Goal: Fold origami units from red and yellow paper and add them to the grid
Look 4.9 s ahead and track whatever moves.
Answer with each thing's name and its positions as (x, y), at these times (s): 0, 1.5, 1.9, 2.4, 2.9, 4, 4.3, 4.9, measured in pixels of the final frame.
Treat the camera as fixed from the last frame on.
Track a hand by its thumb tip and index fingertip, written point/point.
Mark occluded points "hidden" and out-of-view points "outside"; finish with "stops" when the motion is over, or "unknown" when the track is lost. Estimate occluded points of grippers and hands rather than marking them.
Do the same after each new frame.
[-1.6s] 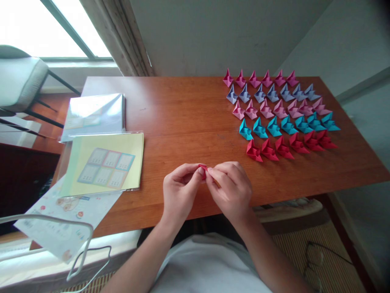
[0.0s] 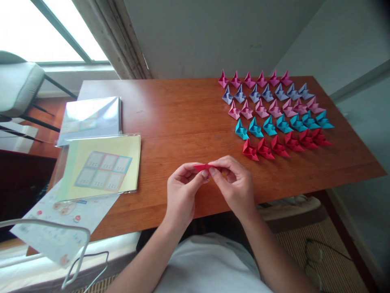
red origami boat: (203, 168) (206, 167) (209, 168) (211, 169) (208, 172) stops
right hand: (211, 169)/(208, 168) (209, 171)/(207, 166) (211, 169)/(210, 163) (212, 169)/(210, 167) (210, 171)/(208, 171) (212, 171)/(208, 171) (208, 179)/(205, 171) (213, 171)/(206, 169)

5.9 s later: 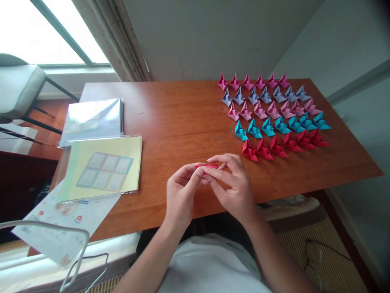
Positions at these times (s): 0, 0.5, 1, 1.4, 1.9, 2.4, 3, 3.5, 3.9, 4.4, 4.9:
red origami boat: (207, 167) (208, 171) (208, 172) (206, 173) (208, 174) (207, 174) (207, 170) (212, 185) (211, 186) (209, 174) (210, 172)
left hand: (204, 169)/(205, 167) (207, 171)/(207, 169) (208, 172)/(209, 170) (207, 172)/(208, 171) (208, 173)/(208, 175) (204, 170)/(208, 174) (216, 175)/(209, 175) (220, 191)/(211, 175) (215, 188)/(212, 174) (213, 180)/(211, 181) (203, 174)/(207, 173)
right hand: (209, 175)/(199, 172) (212, 169)/(211, 170) (214, 168)/(214, 174) (211, 170)/(211, 174) (209, 172)/(209, 177) (214, 171)/(215, 180) (213, 174)/(215, 181) (215, 185)/(221, 192) (210, 180)/(214, 190) (216, 172)/(215, 178) (216, 174)/(212, 173)

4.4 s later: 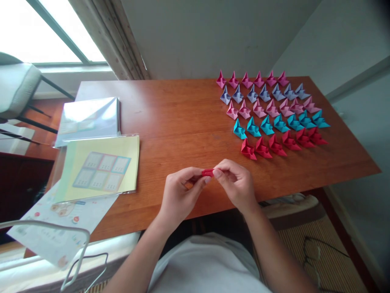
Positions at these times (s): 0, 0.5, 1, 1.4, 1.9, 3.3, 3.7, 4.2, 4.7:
red origami boat: (208, 173) (209, 172) (207, 175) (207, 175) (205, 173) (203, 172) (300, 137) (331, 137) (325, 136)
left hand: (211, 179)/(210, 180) (202, 174)/(206, 172) (203, 175)/(208, 173) (200, 175)/(207, 176) (188, 173)/(192, 175) (184, 173)/(188, 170) (187, 173)/(190, 172) stops
right hand: (214, 172)/(214, 178) (215, 173)/(210, 173) (212, 174)/(207, 175) (212, 174)/(207, 175) (223, 172)/(222, 176) (219, 175)/(216, 176) (318, 150)/(319, 150) (339, 147)/(341, 144) (336, 146)/(336, 144)

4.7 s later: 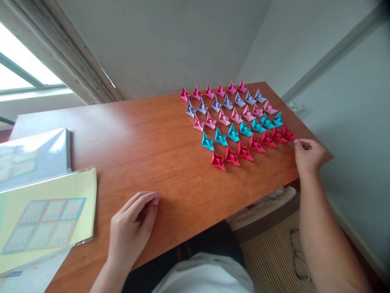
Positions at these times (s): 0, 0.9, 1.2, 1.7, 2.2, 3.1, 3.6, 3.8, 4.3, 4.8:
left hand: (156, 202)/(160, 201) (157, 202)/(161, 200) (157, 203)/(160, 201) (156, 202)/(161, 201) (154, 203)/(160, 201) (152, 200)/(158, 200) (207, 189)/(210, 184) (210, 181)/(211, 180) (210, 175)/(212, 173) (210, 177)/(214, 171)
right hand: (297, 142)/(296, 141) (278, 122)/(284, 113) (280, 123)/(284, 114) (279, 124)/(283, 114) (278, 129)/(279, 117) (207, 181)/(194, 173) (227, 170)/(229, 162) (228, 170)/(229, 165) (225, 170)/(228, 172) (227, 172)/(225, 171)

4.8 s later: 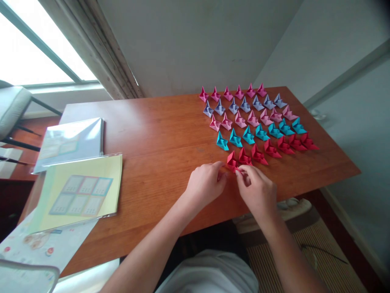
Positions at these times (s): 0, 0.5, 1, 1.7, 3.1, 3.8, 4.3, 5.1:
left hand: (222, 174)/(226, 169) (222, 176)/(226, 170) (222, 176)/(227, 171) (223, 177)/(227, 171) (223, 177)/(226, 173) (205, 219)/(212, 220) (163, 215)/(170, 214) (166, 202)/(172, 200)
right hand: (240, 171)/(238, 170) (238, 172)/(236, 167) (238, 173)/(235, 170) (239, 174)/(236, 169) (240, 173)/(236, 165) (220, 198)/(214, 194) (208, 194)/(202, 192) (209, 196)/(201, 193)

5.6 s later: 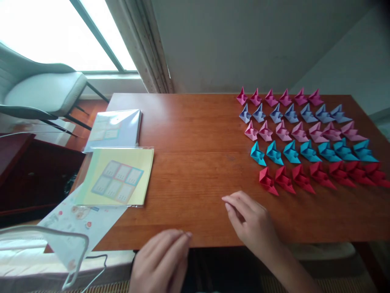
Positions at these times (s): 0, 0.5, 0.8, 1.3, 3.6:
pack of yellow origami paper: (116, 178) (116, 178) (114, 178) (114, 177) (126, 175)
left hand: (181, 251)/(192, 240) (143, 186)/(136, 176) (135, 185)/(134, 178) (124, 180)/(125, 178) (172, 244)/(178, 240)
right hand: (230, 207)/(222, 203) (197, 190)/(188, 189) (183, 187)/(174, 187) (141, 187)/(142, 186) (156, 160)/(154, 148)

